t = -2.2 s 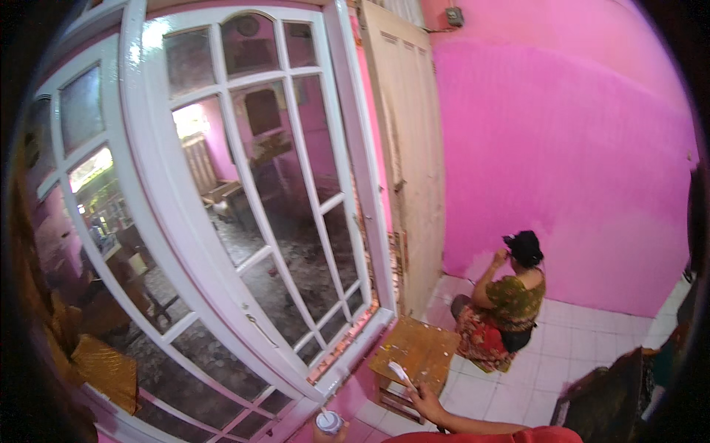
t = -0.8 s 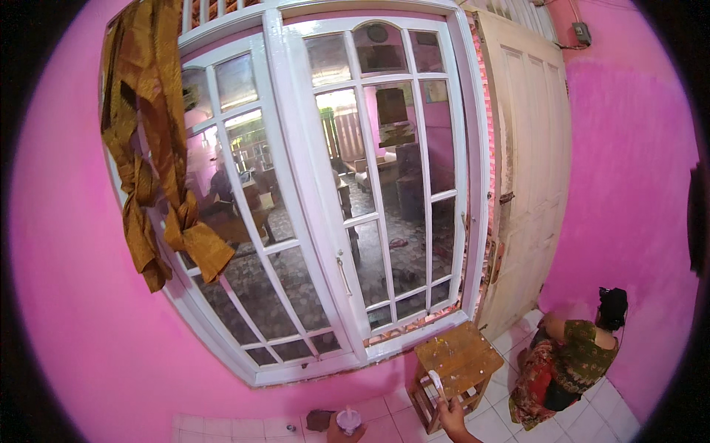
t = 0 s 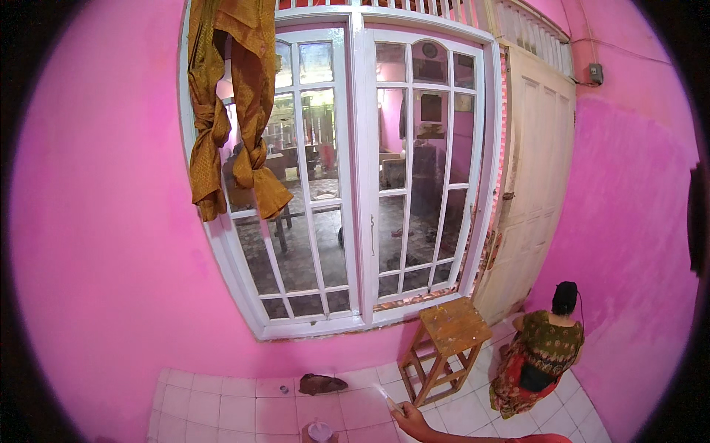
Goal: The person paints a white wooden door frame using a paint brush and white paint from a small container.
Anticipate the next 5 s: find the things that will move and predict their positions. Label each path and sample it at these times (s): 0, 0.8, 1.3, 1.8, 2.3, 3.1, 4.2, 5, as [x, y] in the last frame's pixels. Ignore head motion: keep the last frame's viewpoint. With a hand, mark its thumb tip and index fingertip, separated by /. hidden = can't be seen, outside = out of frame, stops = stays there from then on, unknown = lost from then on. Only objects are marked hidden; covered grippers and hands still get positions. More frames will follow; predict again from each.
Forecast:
wooden-handled paint brush: [392, 403] [427, 405] [427, 408] [426, 404] [414, 385] [371, 312] [339, 273] [359, 277]
small container of white paint: [319, 432] [350, 434] [360, 435] [363, 440] [347, 427] [348, 340] [328, 295] [337, 280]
left hand: [340, 436]/[318, 422] [368, 436]/[347, 423] [379, 438]/[358, 425] [382, 441]/[359, 430] [364, 430]/[344, 414] [361, 346]/[347, 329] [336, 300]/[329, 285] [346, 284]/[337, 273]
right hand: [394, 410]/[396, 408] [425, 411]/[430, 415] [428, 418]/[433, 422] [434, 411]/[431, 418] [425, 392]/[421, 386] [383, 303]/[382, 303] [343, 267]/[344, 270] [372, 270]/[368, 273]

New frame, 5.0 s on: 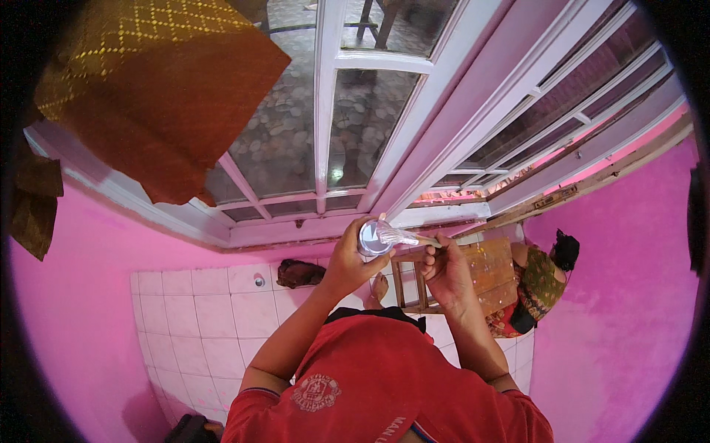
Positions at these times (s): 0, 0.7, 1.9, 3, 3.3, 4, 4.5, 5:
wooden-handled paint brush: [417, 239] [460, 212] [447, 193] [412, 216] [407, 221] [402, 223] [409, 220] [471, 189]
small container of white paint: [374, 239] [364, 247] [337, 263] [331, 271] [334, 272] [328, 278] [318, 286] [340, 280]
left hand: [392, 254]/[375, 221] [383, 261]/[366, 231] [355, 276]/[337, 249] [350, 281]/[331, 255] [352, 283]/[333, 258] [347, 291]/[328, 265] [337, 299]/[321, 271] [361, 291]/[339, 266]
right hand: [444, 233]/[436, 238] [476, 229]/[476, 223] [446, 209]/[452, 201] [410, 232]/[416, 227] [407, 230]/[410, 225] [401, 237]/[405, 231] [410, 232]/[416, 231] [474, 210]/[477, 202]

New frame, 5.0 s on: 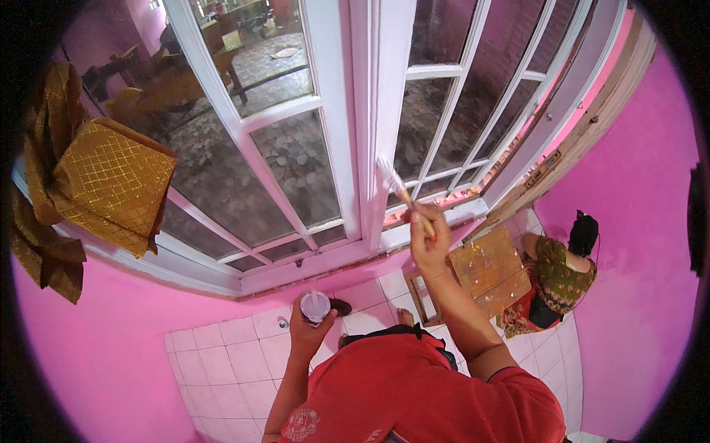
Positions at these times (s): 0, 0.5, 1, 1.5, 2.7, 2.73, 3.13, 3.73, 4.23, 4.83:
wooden-handled paint brush: [405, 196] [412, 219] [446, 218] [438, 226] [412, 248] [414, 249] [423, 252] [424, 253] [429, 254] [435, 253]
small container of white paint: [315, 307] [331, 310] [354, 295] [359, 292] [347, 305] [348, 306] [349, 303] [350, 301] [355, 305] [360, 303]
left hand: [336, 314]/[313, 294] [353, 314]/[329, 295] [375, 301]/[351, 281] [382, 297]/[359, 280] [368, 313]/[347, 295] [368, 313]/[347, 295] [369, 311]/[350, 293] [367, 309]/[347, 286] [374, 313]/[354, 291] [380, 312]/[361, 296]
right hand: [415, 216]/[415, 207] [426, 232]/[423, 225] [463, 220]/[456, 216] [460, 223]/[450, 224] [436, 246]/[427, 244] [436, 248]/[428, 245] [442, 251]/[435, 252] [442, 252]/[433, 251] [446, 255]/[436, 253] [451, 256]/[442, 254]

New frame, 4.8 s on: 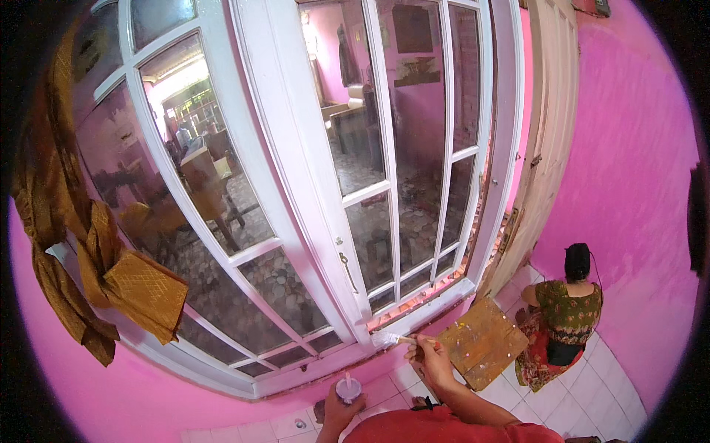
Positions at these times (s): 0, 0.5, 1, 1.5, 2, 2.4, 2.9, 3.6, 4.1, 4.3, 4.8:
wooden-handled paint brush: [407, 340] [413, 333] [420, 338] [385, 361] [370, 371] [379, 360] [381, 363] [357, 382] [394, 311] [420, 255] [418, 219]
small container of white paint: [348, 390] [352, 385] [360, 373] [365, 371] [360, 375] [357, 375] [350, 377] [327, 389] [319, 374] [317, 367] [316, 365]
left hand: [367, 396]/[349, 384] [371, 391]/[352, 376] [376, 380]/[357, 361] [379, 379]/[359, 356] [376, 382]/[357, 359] [374, 383]/[353, 359] [365, 385]/[347, 362] [340, 397]/[328, 374] [336, 381]/[320, 362] [336, 373]/[319, 357] [337, 364]/[315, 354]
right hand: [421, 339]/[414, 339] [433, 330]/[425, 331] [444, 330]/[439, 330] [396, 355]/[398, 355] [376, 369]/[376, 364] [396, 345]/[396, 347] [402, 350]/[397, 355] [379, 374]/[377, 377] [414, 303]/[406, 308] [443, 250]/[434, 254] [428, 225]/[427, 219]

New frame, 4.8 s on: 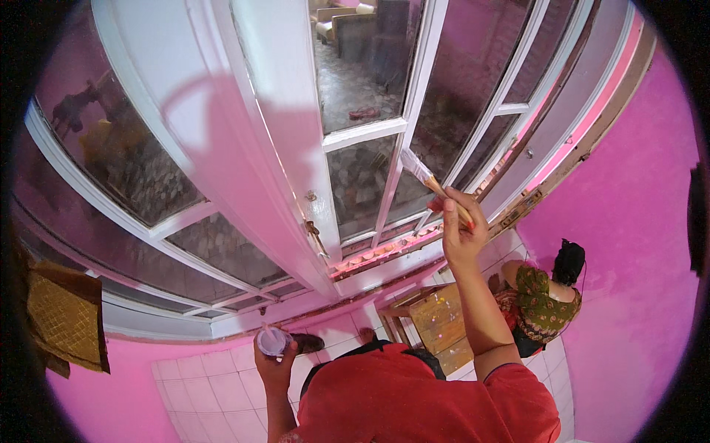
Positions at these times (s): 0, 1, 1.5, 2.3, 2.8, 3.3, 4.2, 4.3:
wooden-handled paint brush: [435, 186] [422, 175] [421, 179] [412, 194] [401, 213] [423, 174] [412, 160] [430, 157]
right hand: [447, 201]/[448, 189] [426, 195]/[430, 184] [425, 197]/[426, 188] [416, 205]/[418, 198] [405, 222]/[407, 215] [425, 193]/[429, 182] [436, 173]/[428, 162] [453, 171]/[446, 161]

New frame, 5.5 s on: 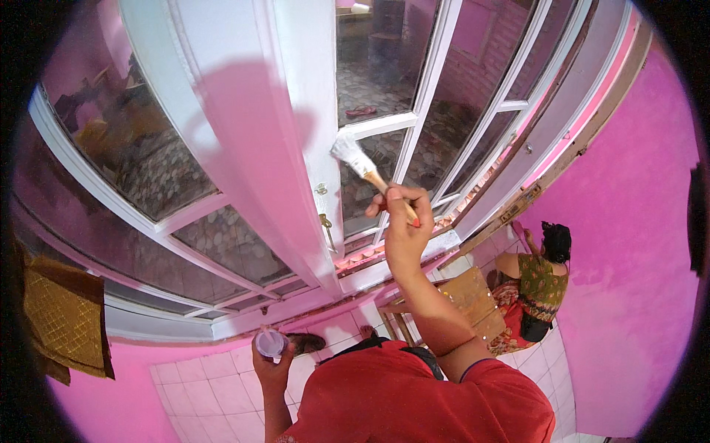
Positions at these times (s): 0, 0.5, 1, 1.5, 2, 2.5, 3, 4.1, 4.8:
wooden-handled paint brush: [375, 179] [442, 158] [464, 129] [443, 149] [444, 206] [430, 232] [374, 238] [359, 238] [334, 320]
small container of white paint: [270, 344] [271, 343] [271, 342] [272, 341] [271, 343] [272, 337] [273, 341] [271, 343] [302, 326]
left hand: [293, 346]/[269, 329] [294, 345]/[268, 327] [295, 344]/[272, 328] [296, 343]/[273, 328] [295, 344]/[271, 328] [296, 340]/[270, 320] [296, 343]/[272, 326] [294, 346]/[268, 327] [323, 333]/[298, 307]
right hand: [401, 190]/[400, 189] [458, 171]/[455, 170] [475, 150]/[476, 142] [453, 167]/[453, 163] [455, 214]/[451, 211] [444, 239]/[437, 235] [385, 252]/[383, 240] [366, 253]/[366, 238] [347, 316]/[344, 312]

